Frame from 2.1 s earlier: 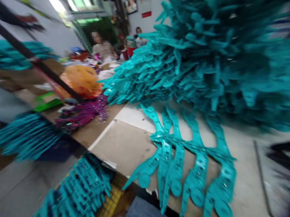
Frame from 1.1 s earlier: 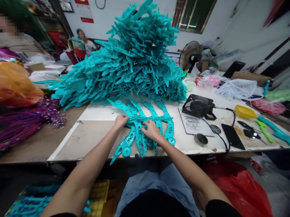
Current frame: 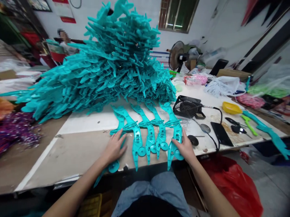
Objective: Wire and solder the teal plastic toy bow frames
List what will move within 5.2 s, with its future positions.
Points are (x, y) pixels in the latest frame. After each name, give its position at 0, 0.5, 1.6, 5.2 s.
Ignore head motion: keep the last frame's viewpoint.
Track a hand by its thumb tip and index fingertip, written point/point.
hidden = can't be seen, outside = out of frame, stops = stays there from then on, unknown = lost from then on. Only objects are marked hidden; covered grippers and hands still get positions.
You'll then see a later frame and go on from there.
teal plastic bow frame: (120, 131) (115, 132) (110, 140) (110, 140)
teal plastic bow frame: (135, 130) (135, 130) (132, 132) (130, 139)
teal plastic bow frame: (150, 127) (150, 127) (148, 127) (146, 136)
teal plastic bow frame: (162, 127) (162, 127) (160, 125) (157, 135)
teal plastic bow frame: (176, 127) (173, 124) (174, 126) (171, 136)
bundle of purple LED wires: (11, 133) (11, 133) (11, 133) (196, 124)
left hand: (126, 145)/(127, 135) (118, 141)/(122, 134) (150, 150)/(152, 135) unknown
right hand: (172, 138)/(180, 126) (160, 134)/(164, 127) (158, 132)/(161, 125) (242, 187)/(215, 159)

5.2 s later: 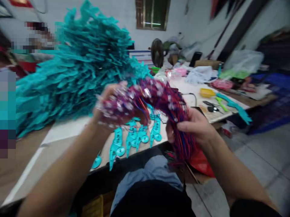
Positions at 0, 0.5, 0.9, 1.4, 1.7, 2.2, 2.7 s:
bundle of purple LED wires: hidden (228, 154) (210, 151) (202, 152) (200, 154) (195, 151) (197, 153)
right hand: (177, 124)/(169, 117) (216, 166)/(219, 164) (207, 167)/(205, 162) (200, 155)/(198, 155) (200, 153)/(199, 154) (195, 171)/(193, 168) (195, 159)/(192, 160)

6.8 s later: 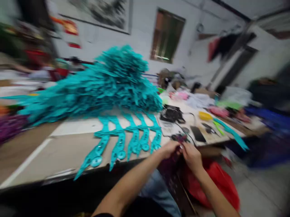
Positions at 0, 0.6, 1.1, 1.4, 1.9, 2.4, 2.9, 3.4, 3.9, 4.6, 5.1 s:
bundle of purple LED wires: (174, 154) (178, 160) (176, 158) (176, 156) (171, 156) (179, 162) (180, 163) (175, 158) (174, 155) (174, 156) (175, 159)
left hand: (176, 134)/(178, 136) (186, 153)/(182, 156) (181, 153)/(180, 156) (181, 154)/(180, 156) (177, 148)/(173, 152) (182, 165)/(180, 162) (184, 160)/(179, 158) (178, 154)/(171, 151) (177, 153)/(171, 154) (179, 154)/(173, 157) (179, 155)/(175, 157)
right hand: (175, 140)/(175, 136) (185, 153)/(183, 155) (181, 155)/(179, 151) (182, 153)/(179, 153) (183, 157)/(182, 158) (182, 152)/(179, 152) (182, 159)/(184, 164) (178, 156)/(177, 157) (180, 157)/(180, 159) (177, 158)/(179, 156) (176, 158)/(177, 157)

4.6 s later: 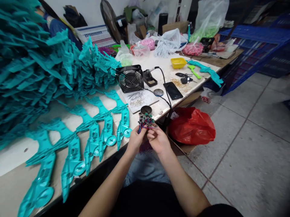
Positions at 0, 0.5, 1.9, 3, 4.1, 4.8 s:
left hand: (148, 125)/(146, 129) (149, 126)/(147, 129) (153, 129)/(151, 132) (152, 132)/(150, 131) (151, 129)/(148, 131) (152, 129)/(148, 133)
right hand: (149, 129)/(152, 125) (147, 131)/(149, 127) (155, 128)/(154, 128) (156, 126)/(162, 122) (156, 131)/(153, 131) (156, 129)/(156, 131)

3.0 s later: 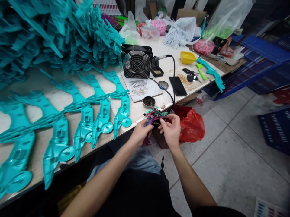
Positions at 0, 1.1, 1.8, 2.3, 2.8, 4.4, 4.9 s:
left hand: (155, 126)/(152, 124) (155, 122)/(151, 123) (156, 123)/(151, 125) (160, 131)/(153, 131) (158, 129)/(153, 129) unknown
right hand: (161, 120)/(167, 117) (159, 125)/(155, 125) (160, 123)/(159, 125) (162, 123)/(161, 122) (161, 130)/(159, 128) unknown

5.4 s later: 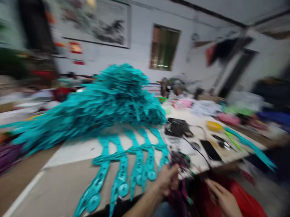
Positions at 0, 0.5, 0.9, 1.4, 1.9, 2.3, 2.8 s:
bundle of purple LED wires: (178, 175) (187, 172) (188, 165) (143, 181) outside (31, 189) (29, 168)
left hand: (181, 165)/(176, 172) (187, 158)/(183, 174) (186, 148)/(185, 166) (133, 143)/(131, 162) unknown
right hand: (207, 176)/(205, 177) (227, 150)/(225, 153) (208, 164)/(195, 163) outside/(144, 206) outside (70, 150)/(73, 148) (64, 137)/(53, 136)

